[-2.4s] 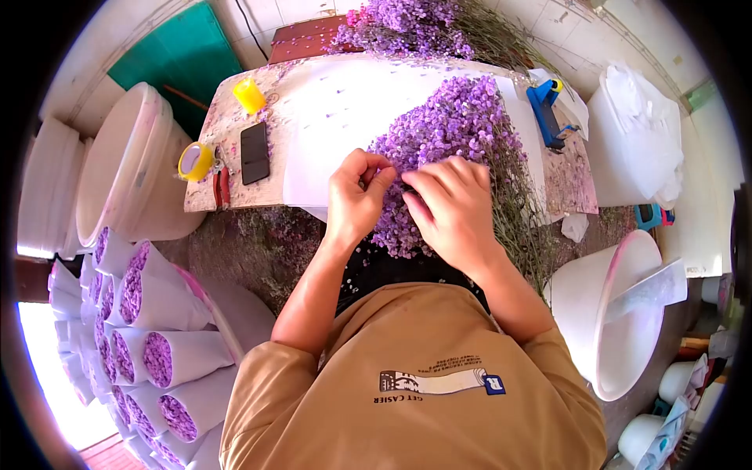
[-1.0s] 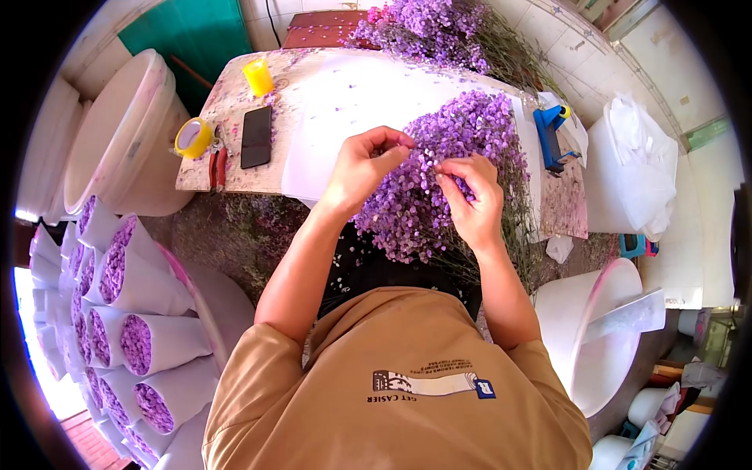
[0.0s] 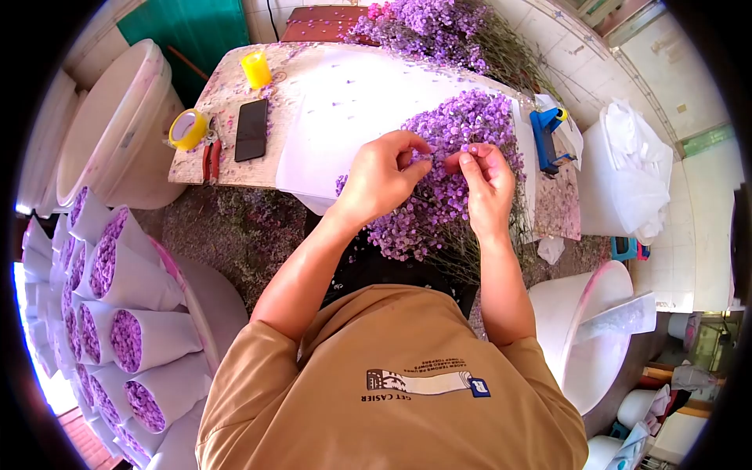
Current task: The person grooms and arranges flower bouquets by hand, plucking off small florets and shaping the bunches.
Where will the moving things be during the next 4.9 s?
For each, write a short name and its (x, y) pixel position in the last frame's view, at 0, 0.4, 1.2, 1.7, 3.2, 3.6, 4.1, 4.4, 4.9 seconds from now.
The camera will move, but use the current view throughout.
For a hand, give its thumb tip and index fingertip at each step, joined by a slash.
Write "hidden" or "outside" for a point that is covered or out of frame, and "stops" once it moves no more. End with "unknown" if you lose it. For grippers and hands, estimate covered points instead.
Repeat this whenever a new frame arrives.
bouquet of small purple flowers: (444, 170) (446, 169) (466, 171) (468, 169) (446, 170) (440, 172) (439, 169) stops
left hand: (426, 165)/(424, 153) (407, 143)/(406, 142) (441, 158)/(431, 146) (444, 155)/(431, 144) (402, 173)/(400, 164) (320, 158)/(322, 153) (407, 148)/(411, 141) (388, 121)/(393, 121) (408, 132)/(411, 124)

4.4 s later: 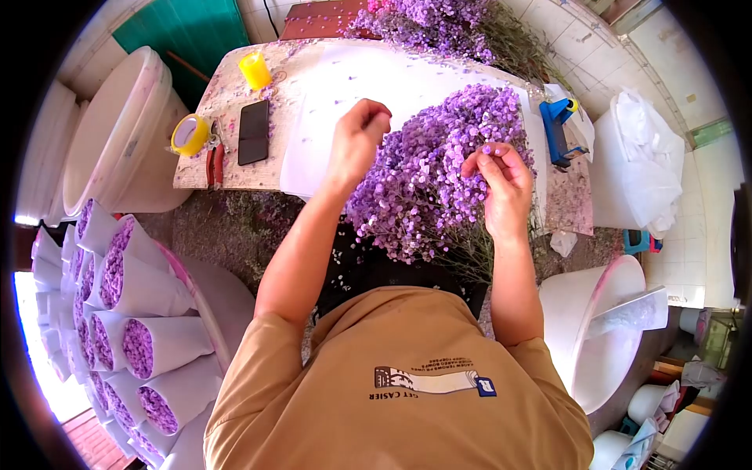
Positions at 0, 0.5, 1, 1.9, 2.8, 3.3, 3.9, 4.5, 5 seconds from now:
bouquet of small purple flowers: (439, 170) (438, 169) (438, 170) (435, 170) (440, 170) (435, 171) (450, 170) (459, 168) (462, 172)
left hand: (390, 121)/(395, 120) (411, 130)/(415, 122) (413, 132)/(415, 125) (389, 111)/(396, 120) (409, 151)/(413, 138) (373, 117)/(376, 124) (412, 184)/(407, 179) (387, 176)/(402, 184) (430, 172)/(428, 163)

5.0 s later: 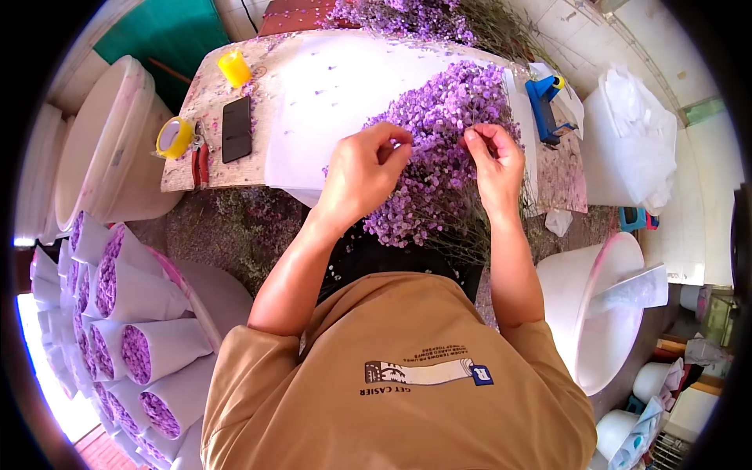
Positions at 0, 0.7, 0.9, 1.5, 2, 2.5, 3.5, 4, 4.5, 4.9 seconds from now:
bouquet of small purple flowers: (444, 150) (435, 151) (433, 150) (454, 151) (451, 155) (462, 146) (463, 151) (460, 148) (460, 149) (462, 154)
left hand: (410, 152)/(407, 143) (383, 122)/(387, 122) (396, 142)/(396, 138) (392, 196)/(401, 191) (425, 222)/(421, 218) (451, 182)/(441, 179) (450, 187)/(438, 182) (448, 195)/(440, 190) (455, 193)/(448, 192) (403, 153)/(406, 155)
right hand: (471, 133)/(471, 131) (483, 128)/(482, 125) (491, 124)/(489, 120) (475, 181)/(479, 169) (483, 200)/(486, 180) (467, 206)/(477, 187) (466, 215)/(468, 210) (464, 216)/(467, 212) (461, 213)/(467, 209) (457, 208)/(462, 205)

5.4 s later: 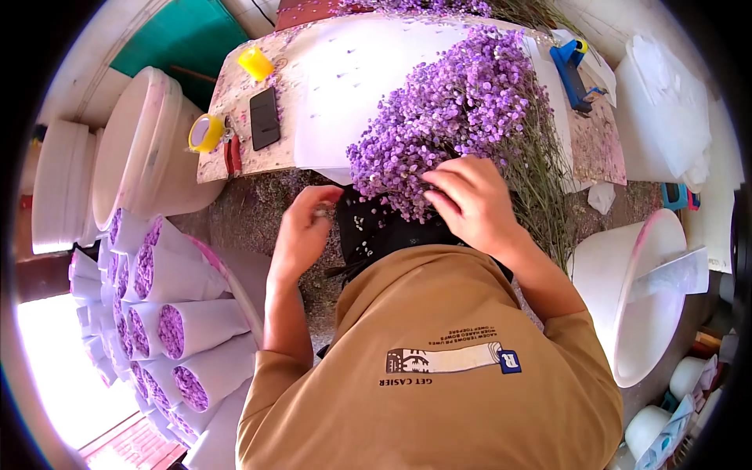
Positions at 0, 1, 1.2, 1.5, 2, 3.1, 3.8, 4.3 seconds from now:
bouquet of small purple flowers: (458, 123) (457, 127) (457, 124) (455, 124) (458, 123) (455, 118) (462, 120) (480, 122)
left hand: (325, 214)/(332, 183) (366, 176)/(365, 177) (383, 191)/(376, 189) (380, 176)/(387, 172) (404, 180)/(398, 177) (411, 118)/(404, 116) (345, 78)/(350, 83) (490, 70)/(492, 64)
right hand: (433, 194)/(434, 179) (416, 210)/(411, 205) (417, 212)/(412, 207) (417, 214)/(410, 207) (419, 216)/(413, 212) (429, 182)/(428, 135) (479, 137)/(490, 106) (506, 126)/(525, 92)

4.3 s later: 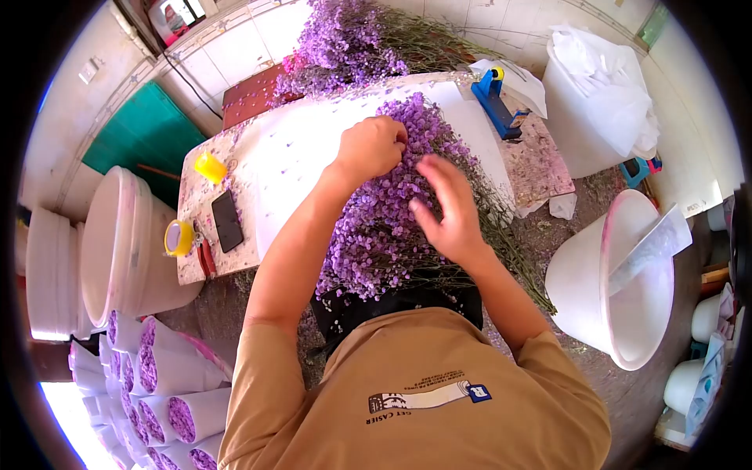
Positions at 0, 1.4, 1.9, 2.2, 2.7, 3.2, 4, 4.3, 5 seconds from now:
bouquet of small purple flowers: (399, 200) (436, 202) (457, 233) (452, 234) (454, 229) (456, 231) (457, 227) (454, 231) (455, 233)
left hand: (402, 145)/(403, 138) (423, 284)/(420, 248) (394, 259)/(400, 238) (423, 273)/(426, 266) (449, 278)/(452, 273) (454, 285)/(451, 274) (460, 282)/(453, 276) (457, 273)/(457, 266) (457, 236)/(459, 230)
right hand: (420, 199)/(428, 164) (499, 223)/(491, 159) (504, 257)/(509, 219) (501, 249)/(501, 218) (496, 251)/(500, 219) (494, 248)/(501, 215) stops

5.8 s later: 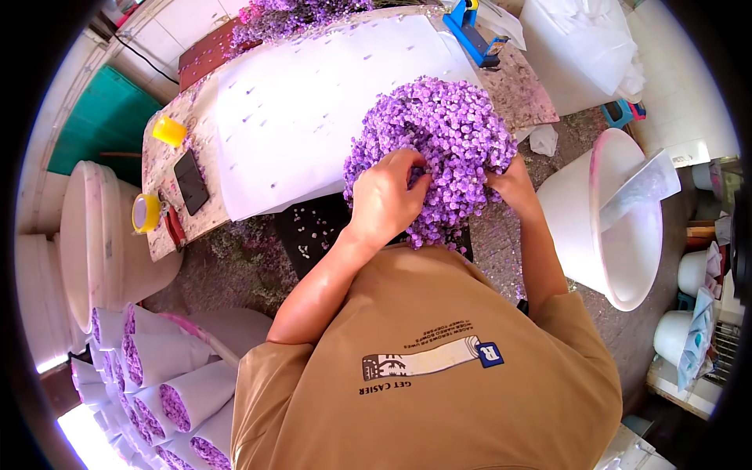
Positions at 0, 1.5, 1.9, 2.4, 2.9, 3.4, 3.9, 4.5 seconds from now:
left hand: (425, 178)/(419, 160) (454, 184)/(454, 176) (462, 183)/(459, 174) (461, 180)/(460, 177) (460, 213)/(456, 199) (461, 198)/(455, 188) (486, 189)/(483, 173) (475, 160)/(476, 161)

